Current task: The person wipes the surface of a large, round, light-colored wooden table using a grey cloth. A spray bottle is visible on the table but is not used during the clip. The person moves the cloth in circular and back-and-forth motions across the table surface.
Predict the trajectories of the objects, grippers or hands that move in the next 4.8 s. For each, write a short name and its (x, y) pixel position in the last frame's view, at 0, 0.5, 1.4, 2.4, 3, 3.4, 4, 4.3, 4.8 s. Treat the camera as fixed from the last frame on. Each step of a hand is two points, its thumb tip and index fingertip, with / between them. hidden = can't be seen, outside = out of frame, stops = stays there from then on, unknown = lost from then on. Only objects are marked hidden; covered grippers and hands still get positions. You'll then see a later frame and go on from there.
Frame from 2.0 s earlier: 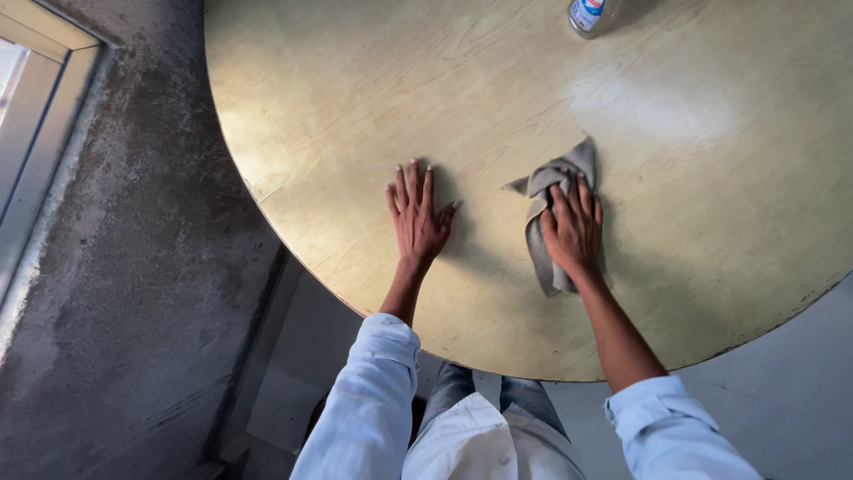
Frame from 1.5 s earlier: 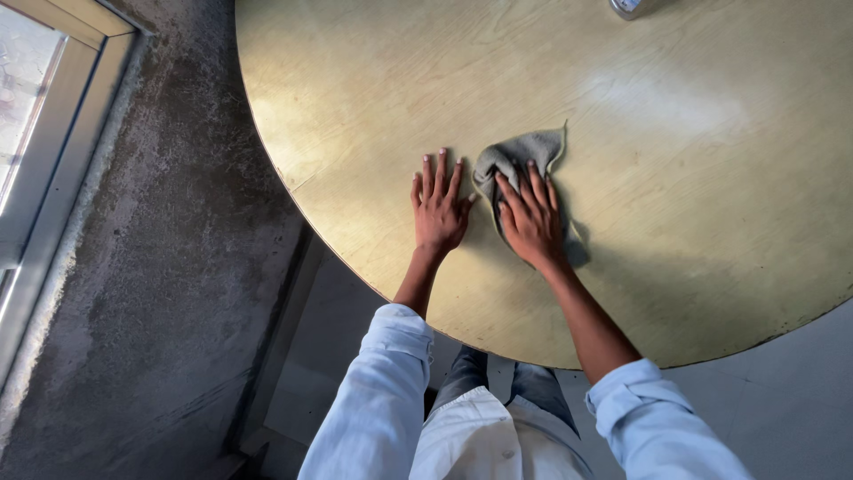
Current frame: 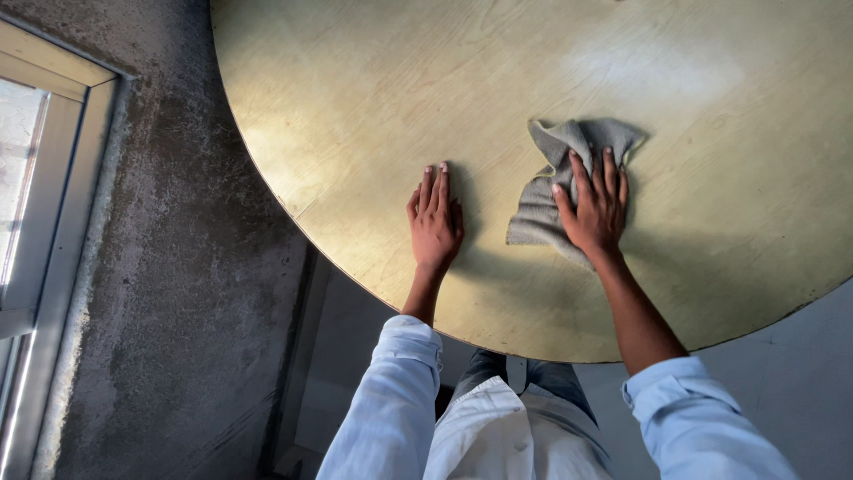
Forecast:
grey cloth: (576, 187) (527, 224) (569, 140) (507, 184) (553, 147) (522, 224) (460, 175) (478, 153) (515, 208)
left hand: (455, 203)/(443, 166) (457, 205)/(444, 167) (454, 203)/(442, 166) (450, 203)/(441, 167) (446, 206)/(439, 168) (443, 211)/(446, 175) (406, 201)/(386, 168) stops
right hand: (556, 187)/(574, 151) (493, 237)/(507, 202) (556, 135)/(572, 101) (488, 184)/(489, 155) (540, 144)/(555, 111) (502, 239)/(513, 210) (436, 176)/(442, 144) (464, 148)/(476, 113) (500, 212)/(515, 187)

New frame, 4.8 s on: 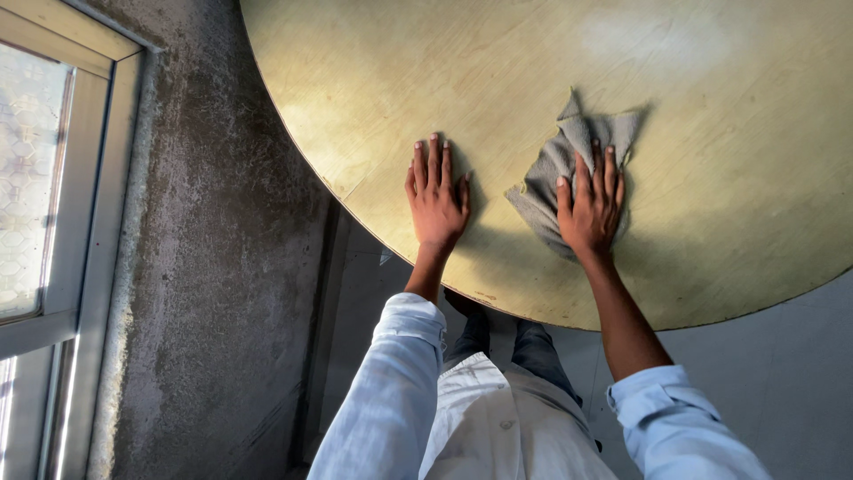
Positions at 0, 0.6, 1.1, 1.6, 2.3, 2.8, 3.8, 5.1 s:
grey cloth: (580, 176) (514, 213) (511, 157) (539, 103) (600, 105) (616, 203) (488, 195) (516, 176)
left hand: (464, 176)/(443, 141) (461, 175)/(443, 142) (458, 173)/(444, 145) (454, 176)/(443, 144) (455, 176)/(445, 145) (450, 179)/(442, 146) (392, 170)/(378, 134) (378, 179)/(374, 134)
right hand: (563, 181)/(578, 153) (478, 235)/(485, 197) (482, 156)/(490, 114) (515, 98)/(528, 57) (585, 105)/(602, 66) (598, 206)/(618, 178) (461, 205)/(480, 174) (493, 172)/(514, 142)

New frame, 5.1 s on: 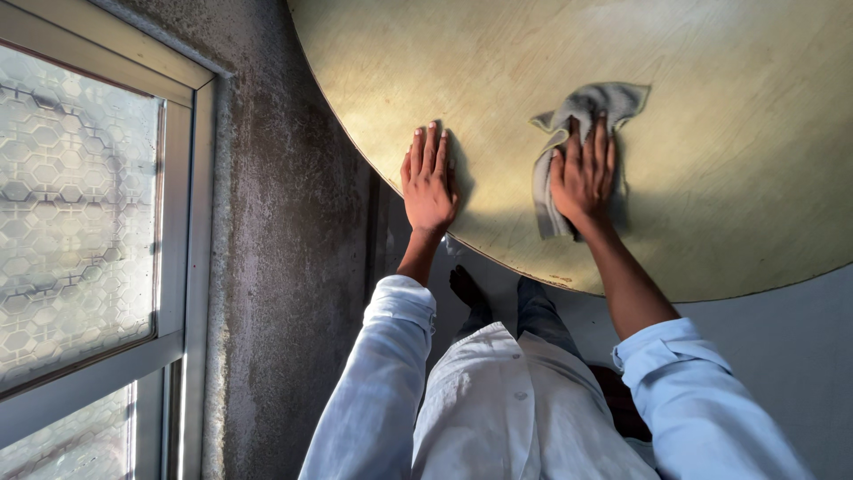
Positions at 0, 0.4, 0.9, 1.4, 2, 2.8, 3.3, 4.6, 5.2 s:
grey cloth: (582, 153) (507, 204) (554, 217) (581, 96) (456, 108) (412, 23) (505, 7) outside (548, 49)
left hand: (446, 173)/(441, 129) (450, 174)/(442, 131) (447, 172)/(441, 131) (418, 104)/(398, 68) (393, 76)/(381, 54) (368, 10)/outside outside outside outside
right hand: (557, 152)/(577, 119) (480, 220)/(486, 187) (550, 209)/(572, 180) (562, 83)/(587, 47) (425, 127)/(429, 103) (389, 36)/outside (486, 6)/outside outside (539, 31)/(567, 8)

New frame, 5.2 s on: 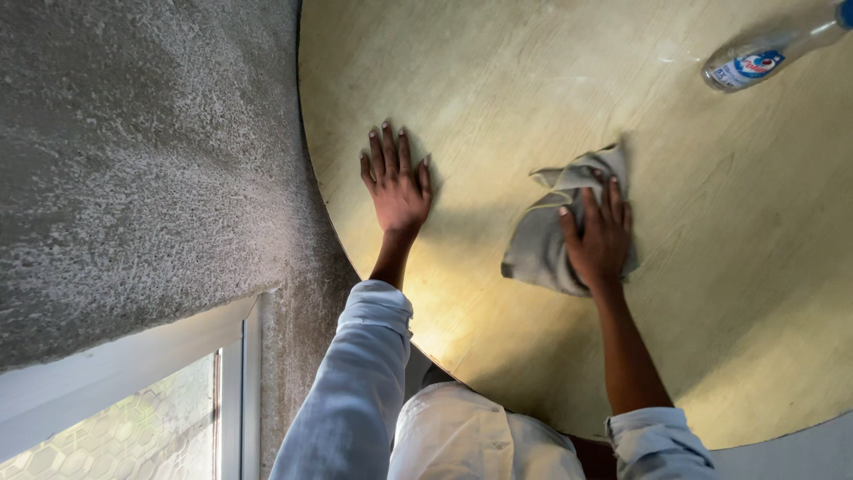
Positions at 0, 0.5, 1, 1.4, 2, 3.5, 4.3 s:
grey cloth: (573, 227) (614, 111) (499, 89) (450, 158) (552, 135) (365, 109) (359, 117)
left hand: (422, 160)/(399, 130) (419, 161)/(397, 131) (422, 157)/(396, 131) (408, 158)/(382, 131) (404, 159)/(386, 132) (389, 105)/(357, 73) (392, 96)/(339, 74)
right hand: (564, 213)/(587, 189) (594, 91)/(621, 62) (466, 89)/(477, 53) (422, 172)/(422, 135) (538, 121)/(560, 94) (487, 132)/(486, 99) (486, 131)/(487, 98)

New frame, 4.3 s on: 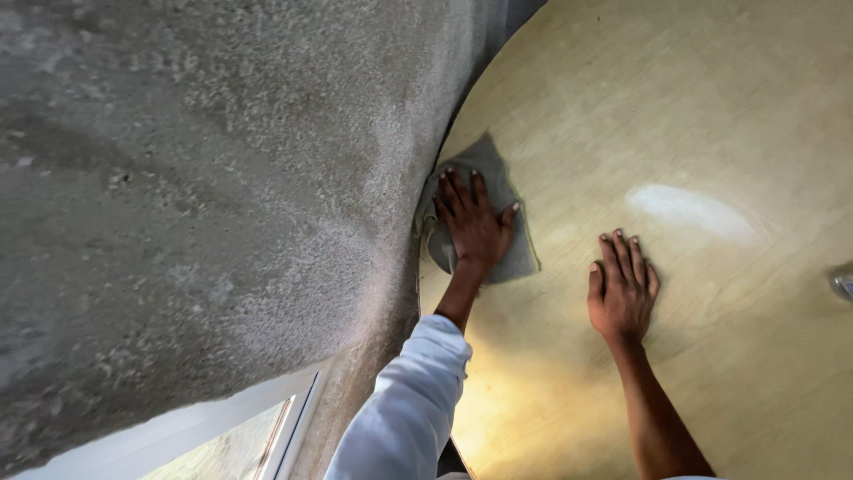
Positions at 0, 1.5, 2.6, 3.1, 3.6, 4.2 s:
grey cloth: (477, 213) (492, 163) (531, 132) (484, 156) (549, 132) (582, 192)
left hand: (514, 206)/(473, 174) (534, 168)/(520, 132) (559, 143)/(553, 106) (512, 162)/(492, 130) (605, 145)/(591, 105) (609, 233)/(620, 197)
right hand: (596, 265)/(605, 237) (596, 263)/(606, 238) (597, 265)/(607, 238) (599, 263)/(608, 239) (599, 264)/(611, 235) (628, 271)/(643, 246)

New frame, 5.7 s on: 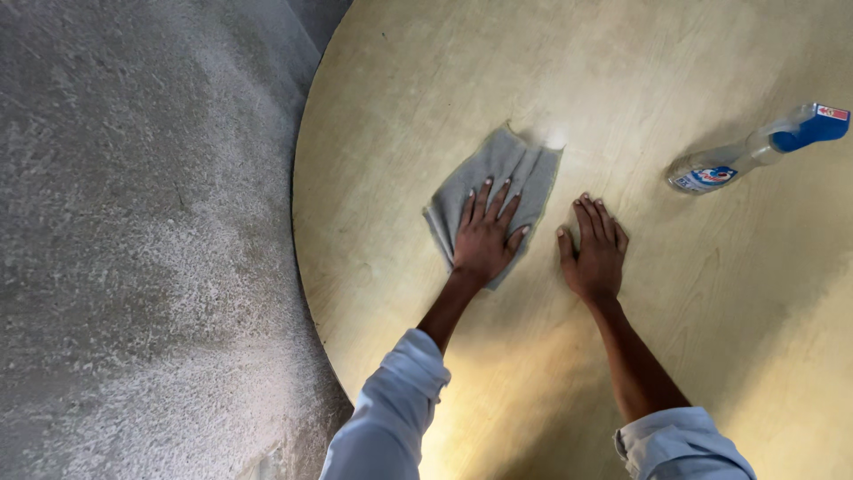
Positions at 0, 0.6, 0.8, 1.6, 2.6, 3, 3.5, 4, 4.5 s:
grey cloth: (496, 200) (443, 172) (477, 149) (588, 210) (585, 263) (501, 269) (416, 382) (403, 360) (415, 294)
left hand: (524, 228)/(517, 194) (487, 169)/(462, 135) (529, 149)/(508, 110) (616, 256)/(631, 221) (428, 305)/(398, 273) (427, 304)/(399, 274) (434, 304)/(405, 272) (442, 312)/(404, 278) (426, 315)/(388, 275)
right hand: (563, 232)/(579, 203) (564, 230)/(580, 202) (563, 231)/(580, 201) (625, 244)/(641, 235) (565, 234)/(592, 205) (467, 264)/(475, 226) (380, 407)/(369, 368) (370, 367)/(346, 338) (401, 290)/(394, 257)

